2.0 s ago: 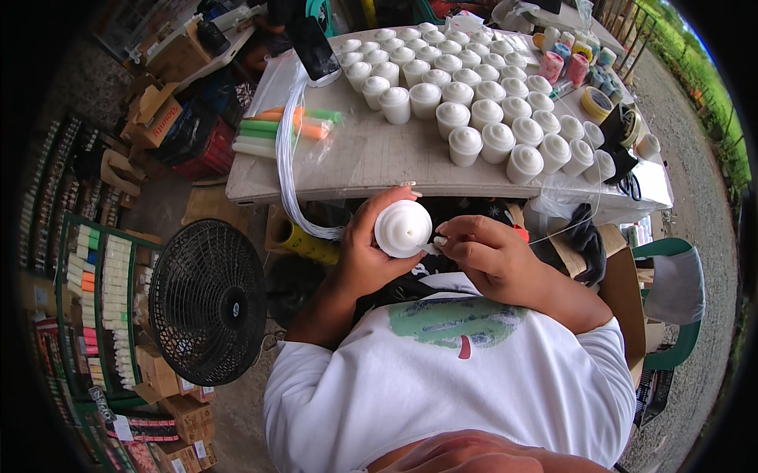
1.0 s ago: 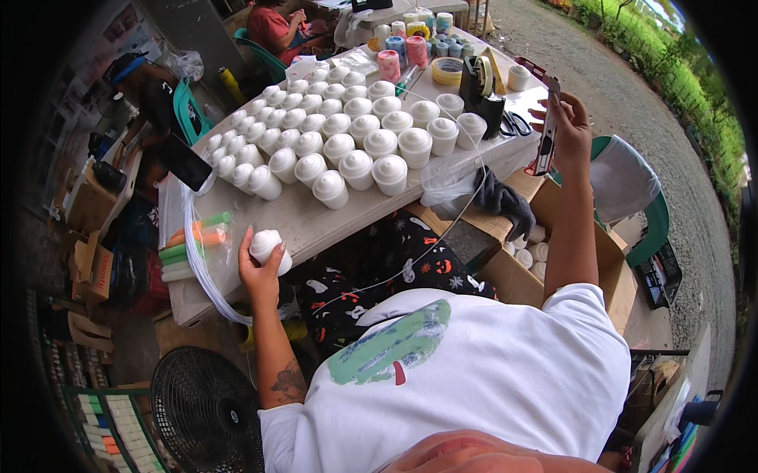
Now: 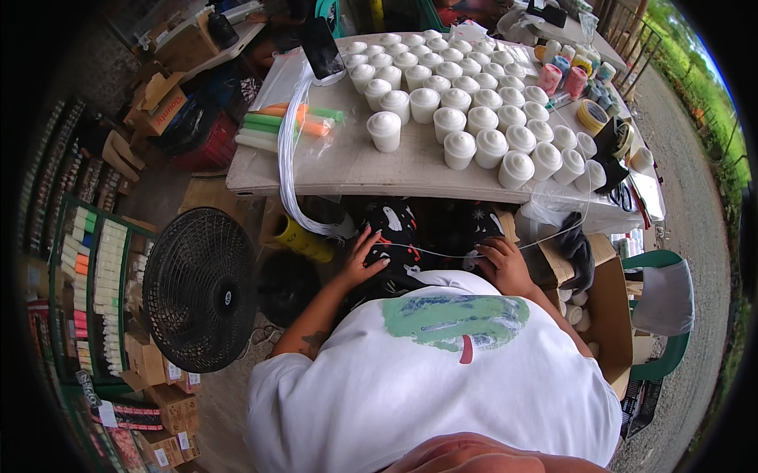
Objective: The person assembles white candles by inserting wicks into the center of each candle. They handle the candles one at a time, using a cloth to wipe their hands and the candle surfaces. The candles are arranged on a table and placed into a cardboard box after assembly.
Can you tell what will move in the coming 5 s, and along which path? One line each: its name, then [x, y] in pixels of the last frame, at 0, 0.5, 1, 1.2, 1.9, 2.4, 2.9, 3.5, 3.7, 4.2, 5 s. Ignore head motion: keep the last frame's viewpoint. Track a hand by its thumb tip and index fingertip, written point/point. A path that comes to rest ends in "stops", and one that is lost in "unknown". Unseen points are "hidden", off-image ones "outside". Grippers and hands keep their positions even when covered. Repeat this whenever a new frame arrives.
white candle: [384, 130] [384, 130] [356, 143] [377, 155] [433, 173] [444, 192] [443, 187] [381, 155] [371, 143] [382, 141] [382, 141]
red utility knife: [640, 206] [640, 206] [640, 206] [640, 206] [544, 192] [488, 209] [489, 240] [648, 180] [642, 183] [618, 198] hidden
left hand: [387, 266]/[375, 227] [377, 215]/[370, 179] [366, 142]/[358, 126] [354, 134]/[383, 135] [415, 150]/[429, 139] [429, 167]/[439, 154] [432, 169]/[437, 153] [367, 138]/[373, 133] [382, 144]/[352, 116] [376, 195]/[354, 166] [372, 209]/[368, 206]
right hand: [476, 263]/[478, 249] [427, 268]/[423, 259] [549, 221]/[550, 212] [649, 179]/[651, 178] [555, 206]/[556, 172] [491, 234]/[464, 211] [494, 249]/[467, 234] [643, 163]/[652, 156] [609, 169]/[615, 156] [417, 251]/[418, 246] [429, 249]/[423, 237]

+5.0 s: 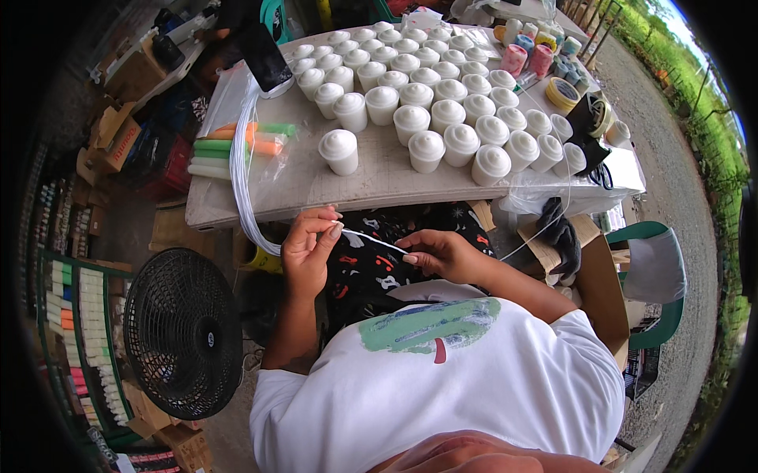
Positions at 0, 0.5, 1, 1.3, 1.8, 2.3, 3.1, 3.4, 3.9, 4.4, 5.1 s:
white candle: [339, 151] [339, 151] [339, 151] [339, 151] [339, 151] [354, 162] [383, 222] [383, 222] [381, 230] [359, 194] [377, 202]
long white wick: [503, 258] [506, 243] [512, 236] [510, 245] [491, 243] [488, 248] [455, 250] [445, 250] [440, 248] [417, 237] [421, 229]
left hand: [340, 230]/[334, 228] [336, 232]/[331, 228] [301, 235]/[297, 230] [301, 235]/[298, 230] [332, 225]/[314, 199] [345, 156]/[353, 141] [374, 186]/[386, 157] [369, 188]/[380, 181] [366, 188]/[380, 187] [327, 176]/[356, 169] [352, 191]/[346, 168]
right hand: [408, 261]/[399, 249] [529, 97]/[538, 95] [584, 138]/[583, 131] [571, 179]/[574, 168] [551, 209]/[543, 191] [510, 214]/[498, 199] [477, 224]/[468, 210] [464, 234]/[455, 219] [451, 238]/[455, 231] [448, 263]/[448, 255] [441, 253]/[443, 245]

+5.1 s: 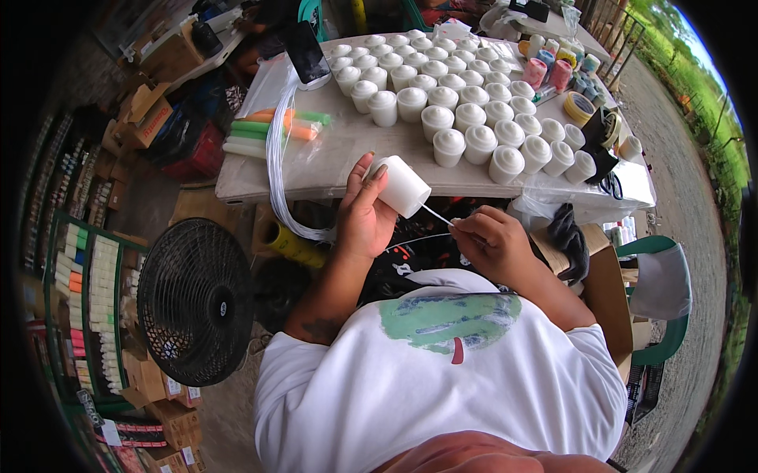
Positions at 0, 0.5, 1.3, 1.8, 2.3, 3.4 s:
white candle: [400, 186] [407, 184] [413, 191] [412, 193] [367, 121] [369, 124]
white candle: [448, 147] [448, 147] [448, 147] [448, 147] [448, 147] [388, 172]
long white wick: [438, 216] [446, 214] [446, 216] [448, 221] [478, 235] [444, 212]
left hand: [379, 173]/[375, 154] [400, 184]/[368, 147] [402, 187]/[378, 151] [409, 195]/[374, 148] [381, 126]/[355, 97] [355, 156]/[387, 155]
right hand: [455, 236]/[457, 227] [456, 229]/[458, 222] [454, 231]/[455, 224] [457, 234]/[455, 226] [498, 216]/[501, 208] [475, 240]/[478, 234]

